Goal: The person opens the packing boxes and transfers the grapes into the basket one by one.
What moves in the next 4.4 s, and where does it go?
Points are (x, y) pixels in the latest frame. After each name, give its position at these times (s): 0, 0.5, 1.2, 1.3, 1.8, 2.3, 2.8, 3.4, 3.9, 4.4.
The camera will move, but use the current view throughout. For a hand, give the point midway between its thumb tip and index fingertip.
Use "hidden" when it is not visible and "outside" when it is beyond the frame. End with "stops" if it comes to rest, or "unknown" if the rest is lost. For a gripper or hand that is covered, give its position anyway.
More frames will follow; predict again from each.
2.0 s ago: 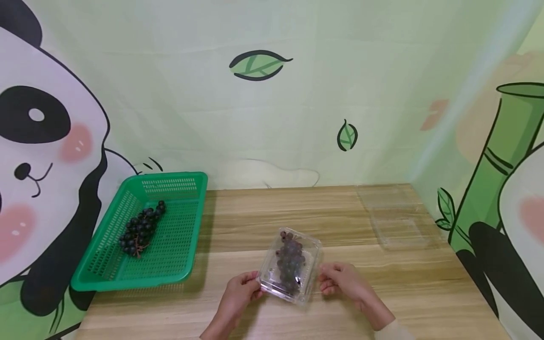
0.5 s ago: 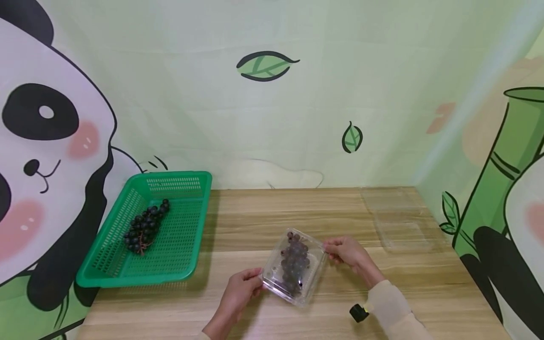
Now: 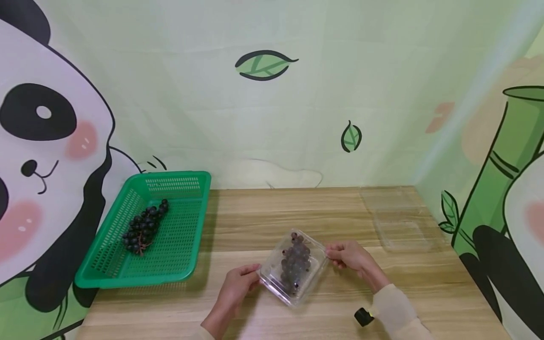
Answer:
left hand: (260, 262) (257, 258) (256, 254) (256, 253) (256, 249) (257, 245) (258, 241) (259, 236) (258, 237) (256, 249)
right hand: (318, 247) (319, 254) (320, 262) (320, 263) (319, 266) (318, 271) (318, 273) stops

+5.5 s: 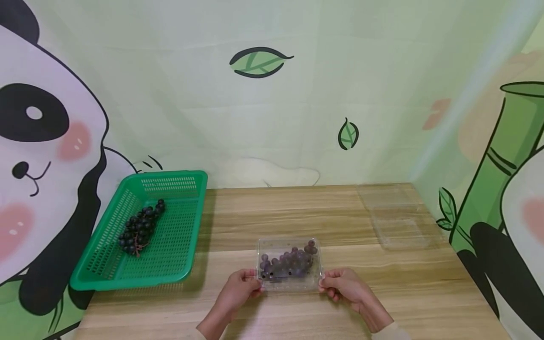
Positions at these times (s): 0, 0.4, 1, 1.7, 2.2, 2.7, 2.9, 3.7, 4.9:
right hand: (312, 274) (312, 274) (317, 269) (314, 264) (298, 264) (276, 265) (269, 264) (258, 266) (259, 267)

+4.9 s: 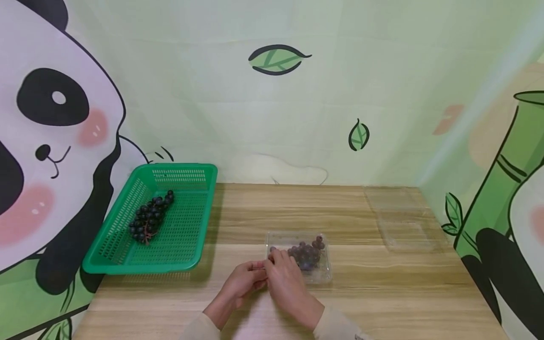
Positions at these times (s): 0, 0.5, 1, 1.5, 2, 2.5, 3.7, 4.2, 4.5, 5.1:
right hand: (265, 261) (263, 261) (264, 262) (267, 264) (264, 263) (266, 261) (267, 255) (275, 249) (282, 251) (287, 251)

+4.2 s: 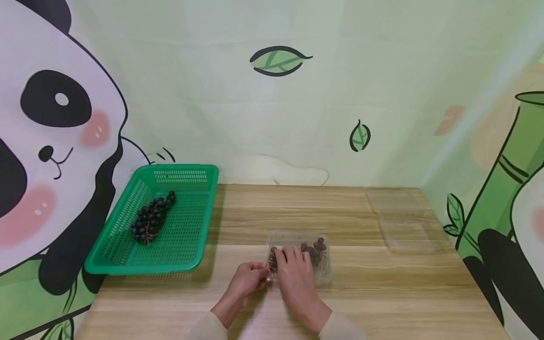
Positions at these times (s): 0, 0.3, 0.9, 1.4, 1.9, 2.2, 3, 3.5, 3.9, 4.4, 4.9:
clear plastic clamshell box: (298, 258) (299, 258) (298, 257) (297, 256) (297, 256) (297, 256) (298, 255) (293, 245) stops
right hand: (276, 250) (283, 252) (288, 252) (302, 256) (305, 256) (306, 257) (308, 258) (324, 255) (310, 262) (313, 253) (319, 251)

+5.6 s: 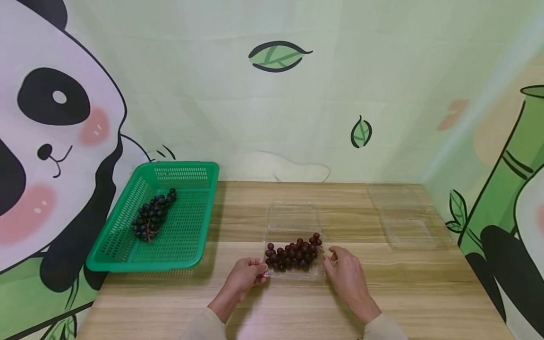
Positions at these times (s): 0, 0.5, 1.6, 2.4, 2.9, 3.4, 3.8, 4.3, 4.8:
left hand: (265, 258) (265, 258) (262, 254) (281, 246) (301, 237) (311, 238) stops

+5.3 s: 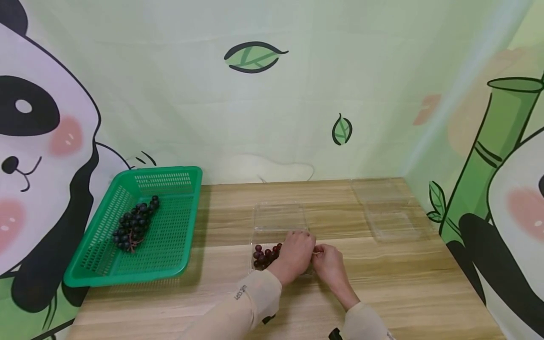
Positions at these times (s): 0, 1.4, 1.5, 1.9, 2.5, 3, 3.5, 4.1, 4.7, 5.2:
bunch of red grapes: (278, 255) (281, 260) (282, 261) (293, 262) (293, 254) (292, 249) (290, 245) (291, 241) (301, 236) (299, 225)
left hand: (303, 240) (304, 240) (303, 239) (302, 233) (300, 223) (298, 216) (297, 208) (299, 193) (300, 184) (298, 180)

